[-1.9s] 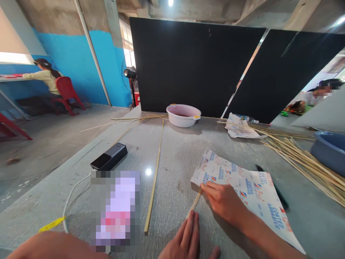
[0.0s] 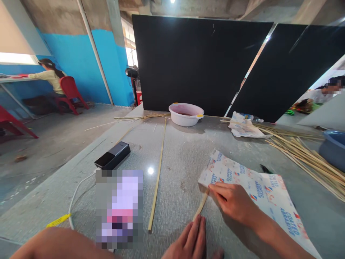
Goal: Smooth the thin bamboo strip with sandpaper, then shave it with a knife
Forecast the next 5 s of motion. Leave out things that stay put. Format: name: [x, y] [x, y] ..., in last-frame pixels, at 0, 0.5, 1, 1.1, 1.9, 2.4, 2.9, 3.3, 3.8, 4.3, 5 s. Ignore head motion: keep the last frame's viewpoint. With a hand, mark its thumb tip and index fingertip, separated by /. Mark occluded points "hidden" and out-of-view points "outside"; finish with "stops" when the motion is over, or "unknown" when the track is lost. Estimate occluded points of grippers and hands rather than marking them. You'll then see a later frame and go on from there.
printed sandpaper sheet: [252, 196] [249, 193] [248, 188] [245, 192] [248, 187] [246, 192] [243, 185] [245, 190] [246, 188] [247, 186] [249, 182]
left hand: [211, 250]/[229, 243] [211, 250]/[229, 241] [210, 247]/[227, 239] [210, 249]/[227, 241] [215, 252]/[233, 242] [214, 252]/[232, 242] [213, 251]/[232, 242] [208, 252]/[228, 243] [212, 255]/[210, 226] [208, 253]/[220, 234] [204, 253]/[225, 244]
right hand: [215, 186]/[209, 191] [213, 190]/[205, 192] [210, 185]/[205, 189] [210, 186]/[204, 190] [210, 187]/[204, 192] [210, 191]/[205, 197] [211, 190]/[204, 192] stops

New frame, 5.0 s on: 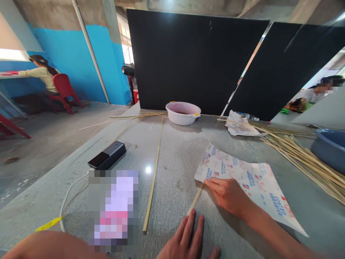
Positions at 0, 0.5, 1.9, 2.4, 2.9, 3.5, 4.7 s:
printed sandpaper sheet: [245, 182] [233, 188] [223, 188] [224, 186] [235, 188] [240, 183] [247, 191]
left hand: [201, 253]/[221, 244] [207, 250]/[221, 237] [203, 242]/[209, 225] [202, 245]/[223, 243] [202, 247]/[223, 244] [201, 250]/[223, 245] [210, 252]/[227, 242]
right hand: [212, 192]/[203, 195] [205, 190]/[202, 196] [199, 201]/[202, 211] [200, 201]/[201, 211] [203, 193]/[201, 202] [206, 184]/[202, 190] [209, 190]/[204, 195]

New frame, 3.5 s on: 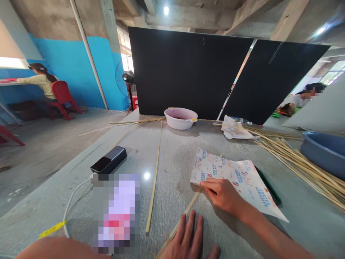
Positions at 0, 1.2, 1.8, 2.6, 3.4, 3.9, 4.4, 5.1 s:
printed sandpaper sheet: [234, 183] [241, 189] [229, 184] [222, 189] [225, 180] [222, 187] [226, 178] [221, 177]
left hand: [201, 251]/[222, 243] [210, 251]/[225, 239] [207, 249]/[226, 240] [208, 249]/[222, 236] [206, 249]/[224, 241] [206, 249]/[223, 240] stops
right hand: [204, 185]/[200, 192] [207, 191]/[202, 196] [204, 198]/[197, 202] [201, 199]/[198, 205] [199, 196]/[193, 200] [201, 196]/[193, 198] [201, 193]/[194, 196] [201, 197]/[193, 198]

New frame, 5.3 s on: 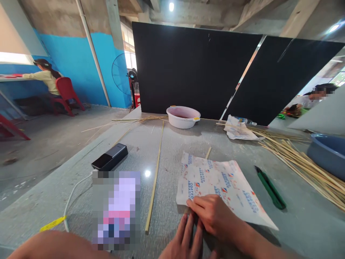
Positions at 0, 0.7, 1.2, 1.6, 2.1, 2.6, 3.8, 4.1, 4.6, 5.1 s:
printed sandpaper sheet: [218, 188] [229, 180] [235, 181] [229, 181] [231, 180] [224, 188] [233, 182] [229, 180] [234, 186] [222, 188]
left hand: [205, 248]/[223, 240] [208, 252]/[227, 242] [211, 250]/[230, 242] [211, 251]/[223, 235] [210, 250]/[227, 239] [208, 251]/[223, 238] [211, 249]/[228, 239] [210, 250]/[228, 240] [208, 250]/[227, 241] [207, 251]/[226, 242]
right hand: [199, 202]/[191, 202] [203, 189]/[195, 189] [206, 181]/[200, 184] [202, 188]/[196, 189] [202, 191]/[196, 194] [202, 198]/[195, 201] [205, 195]/[196, 197] [203, 193]/[195, 197] [205, 195]/[197, 197] [200, 200]/[193, 202]

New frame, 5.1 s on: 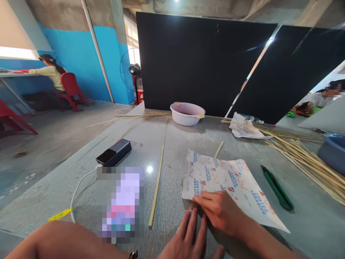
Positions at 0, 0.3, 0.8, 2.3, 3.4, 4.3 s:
printed sandpaper sheet: [226, 187] [231, 189] [228, 176] [225, 180] [235, 182] [241, 181]
left hand: [209, 248]/[230, 241] [210, 248]/[226, 237] [209, 249]/[227, 239] [207, 248]/[225, 239] [207, 248]/[227, 240] [216, 250]/[229, 235]
right hand: [203, 198]/[196, 200] [206, 196]/[197, 197] [202, 193]/[197, 199] [203, 196]/[198, 201] [207, 197]/[199, 199] [211, 188]/[204, 192]

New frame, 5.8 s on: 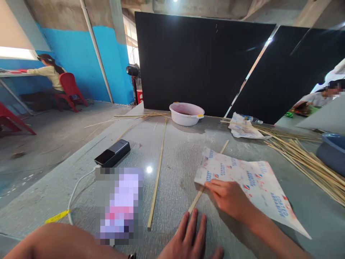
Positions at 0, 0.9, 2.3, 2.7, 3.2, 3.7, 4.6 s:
printed sandpaper sheet: [245, 186] [229, 190] [234, 181] [234, 184] [234, 183] [226, 178] [229, 178]
right hand: [210, 192]/[202, 195] [203, 201]/[198, 205] [207, 178]/[213, 189] [203, 187]/[203, 192] [203, 194]/[202, 199] [204, 195]/[200, 201] [207, 197]/[196, 202]

